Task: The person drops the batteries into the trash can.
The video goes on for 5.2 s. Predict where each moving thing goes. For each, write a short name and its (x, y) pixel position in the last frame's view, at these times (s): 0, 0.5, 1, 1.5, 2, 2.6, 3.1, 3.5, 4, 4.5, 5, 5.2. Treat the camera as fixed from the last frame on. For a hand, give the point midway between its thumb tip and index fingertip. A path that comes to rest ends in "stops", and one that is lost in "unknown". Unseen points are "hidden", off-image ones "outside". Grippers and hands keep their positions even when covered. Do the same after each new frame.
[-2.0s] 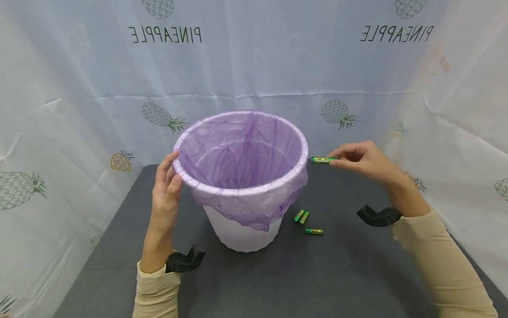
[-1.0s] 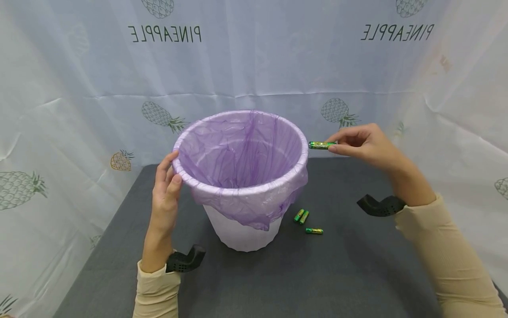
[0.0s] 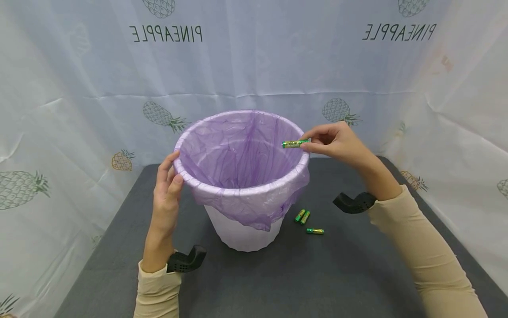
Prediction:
green and yellow battery: (295, 144) (296, 154) hidden hidden hidden hidden hidden hidden hidden hidden hidden hidden
right hand: (305, 147) (303, 146) (312, 147) (320, 158) (321, 174) (318, 189) (319, 206) (320, 217) (319, 226) (320, 232) stops

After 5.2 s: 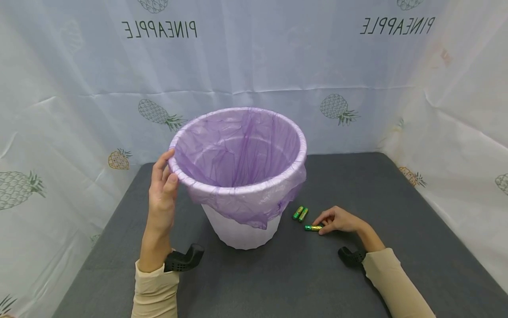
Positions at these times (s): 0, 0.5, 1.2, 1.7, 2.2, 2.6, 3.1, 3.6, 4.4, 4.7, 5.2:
green and yellow battery: (314, 228) (314, 225) (314, 222) (315, 212) (316, 203) (318, 195) (320, 184) (323, 173) (324, 158) (322, 151) (311, 143)
right hand: (319, 232) (318, 229) (318, 225) (320, 215) (322, 206) (324, 199) (327, 188) (330, 176) (331, 160) (329, 153) (317, 147)

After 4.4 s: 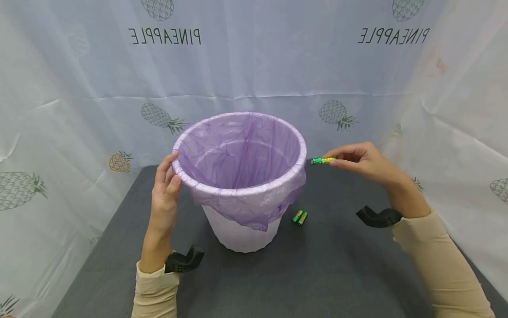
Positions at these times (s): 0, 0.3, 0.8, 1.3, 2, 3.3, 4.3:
green and yellow battery: (323, 161) (321, 154) (311, 146) (299, 144) hidden hidden hidden
right hand: (330, 164) (328, 157) (317, 150) (305, 147) (307, 147) (315, 183) (308, 205)

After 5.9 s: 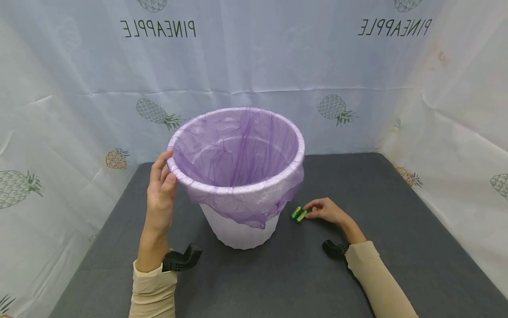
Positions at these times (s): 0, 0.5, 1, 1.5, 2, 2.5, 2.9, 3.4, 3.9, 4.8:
green and yellow battery: (302, 216) (303, 219) (302, 218) (302, 217) (303, 208) (305, 203) (308, 198) (309, 191) (311, 185) (318, 172)
right hand: (306, 216) (307, 220) (308, 220) (308, 219) (310, 211) (313, 206) (316, 201) (319, 195) (321, 188) (328, 176)

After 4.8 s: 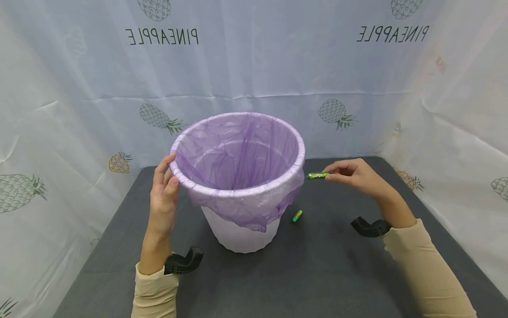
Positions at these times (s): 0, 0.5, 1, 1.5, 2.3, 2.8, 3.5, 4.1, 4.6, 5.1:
green and yellow battery: (318, 175) (320, 169) (321, 160) (319, 148) (306, 141) (295, 143) hidden hidden hidden hidden
right hand: (328, 179) (331, 173) (332, 163) (331, 152) (315, 144) (306, 143) (310, 145) (315, 157) (316, 170) (312, 181)

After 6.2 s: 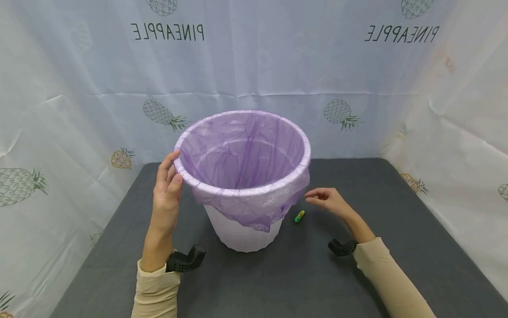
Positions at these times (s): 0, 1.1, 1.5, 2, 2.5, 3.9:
green and yellow battery: (299, 216) (299, 216) (299, 216) (300, 215) (300, 216) (307, 208)
right hand: (308, 200) (305, 212) (304, 215) (304, 215) (305, 217) (313, 210)

